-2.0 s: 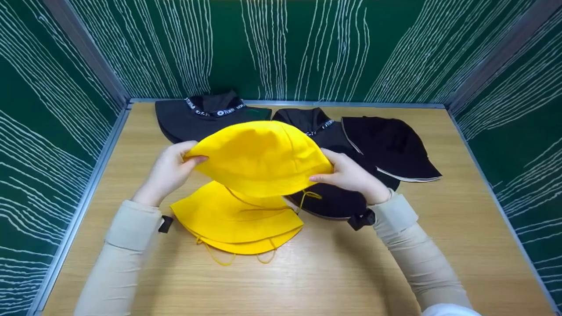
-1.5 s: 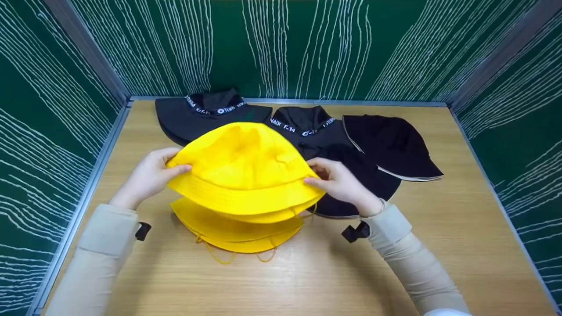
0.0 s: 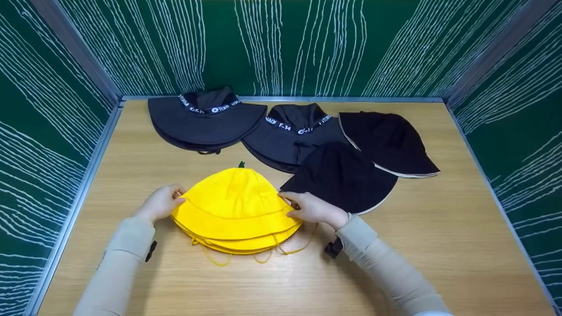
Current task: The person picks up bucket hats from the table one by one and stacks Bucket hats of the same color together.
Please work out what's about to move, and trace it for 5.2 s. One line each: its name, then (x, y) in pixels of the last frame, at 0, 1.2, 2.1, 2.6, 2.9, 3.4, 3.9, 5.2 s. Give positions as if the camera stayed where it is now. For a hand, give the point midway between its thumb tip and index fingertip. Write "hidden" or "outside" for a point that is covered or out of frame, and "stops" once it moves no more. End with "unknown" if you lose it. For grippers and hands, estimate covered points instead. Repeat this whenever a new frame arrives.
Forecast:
left hand: (197, 195) (194, 203) (198, 192) (229, 182) (255, 182) (287, 187) (289, 191) (299, 189)
right hand: (294, 203) (293, 207) (295, 208) (298, 210) (303, 209) (320, 199) (364, 169) (384, 173)

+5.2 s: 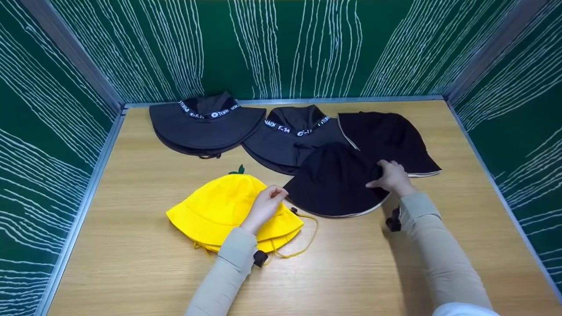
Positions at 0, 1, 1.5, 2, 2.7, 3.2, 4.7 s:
black bucket hat with cream trim: (337, 180) (338, 172) (341, 177) (348, 172) (325, 176) (324, 175) (343, 184)
left hand: (298, 191) (293, 177) (304, 174) (306, 169) (294, 160) (290, 166) (297, 182)
right hand: (384, 173) (390, 161) (391, 166) (406, 166) (380, 191) (378, 191) (407, 177)

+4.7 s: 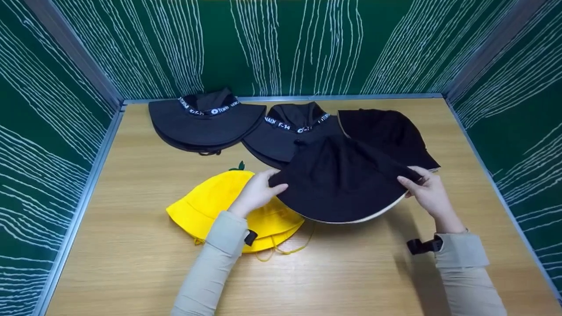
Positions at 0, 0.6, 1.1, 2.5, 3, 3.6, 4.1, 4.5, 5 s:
black bucket hat with cream trim: (344, 180) (361, 193) (363, 196) (365, 201) (367, 199) (368, 198) stops
left hand: (297, 178) (313, 187) (317, 195) (316, 204) (318, 204) (319, 203) (328, 190) (334, 195) (340, 206)
right hand: (408, 173) (419, 183) (421, 198) (420, 210) (424, 209) (429, 206) (431, 199) (442, 173) (446, 165)

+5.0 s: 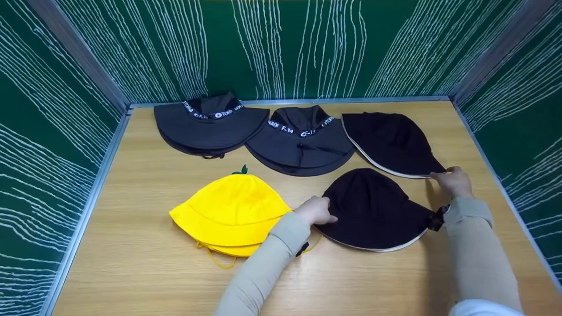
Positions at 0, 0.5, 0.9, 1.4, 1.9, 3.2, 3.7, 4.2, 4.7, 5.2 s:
black bucket hat with cream trim: (393, 145) (391, 145) (390, 146) (389, 145) (396, 133) (373, 149) (371, 157) (373, 152) (361, 175) (361, 181)
left hand: (343, 211) (342, 209) (339, 208) (339, 209) (343, 209) (328, 168) (334, 173) (328, 165) (329, 175) (329, 174)
right hand: (453, 169) (448, 167) (442, 171) (445, 161) (447, 132) (449, 121) (453, 133) (439, 154) (413, 172) (419, 175)

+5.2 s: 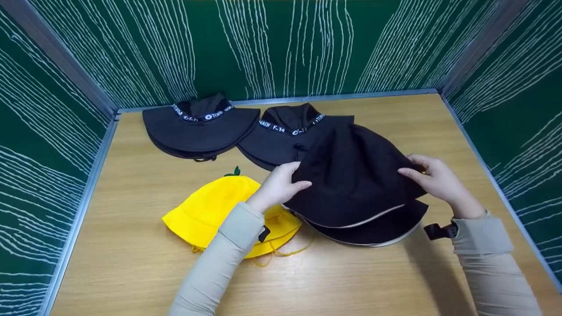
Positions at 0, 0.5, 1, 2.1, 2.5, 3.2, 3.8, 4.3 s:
black bucket hat with cream trim: (354, 176) (360, 187) (364, 198) (363, 202) stops
left hand: (321, 171) (324, 175) (328, 188) (322, 200) stops
right hand: (410, 168) (412, 172) (412, 178) (410, 193) stops

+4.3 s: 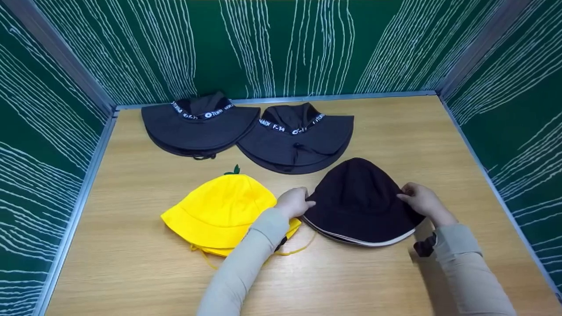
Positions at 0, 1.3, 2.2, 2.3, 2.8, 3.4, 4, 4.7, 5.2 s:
black bucket hat with cream trim: (361, 202) (351, 209) stops
gray bucket hat with lettered band: (295, 139) (295, 139) (291, 138) (291, 138) (293, 138) (303, 126) (302, 132) (307, 155) (305, 152)
left hand: (321, 200) (277, 179) (276, 181) (276, 182) (276, 181) (277, 182) (259, 165) (251, 159) (252, 156)
right hand: (409, 193) (356, 137) (350, 141) (348, 142) (344, 137) (352, 123) (361, 129) (370, 138) (371, 144)

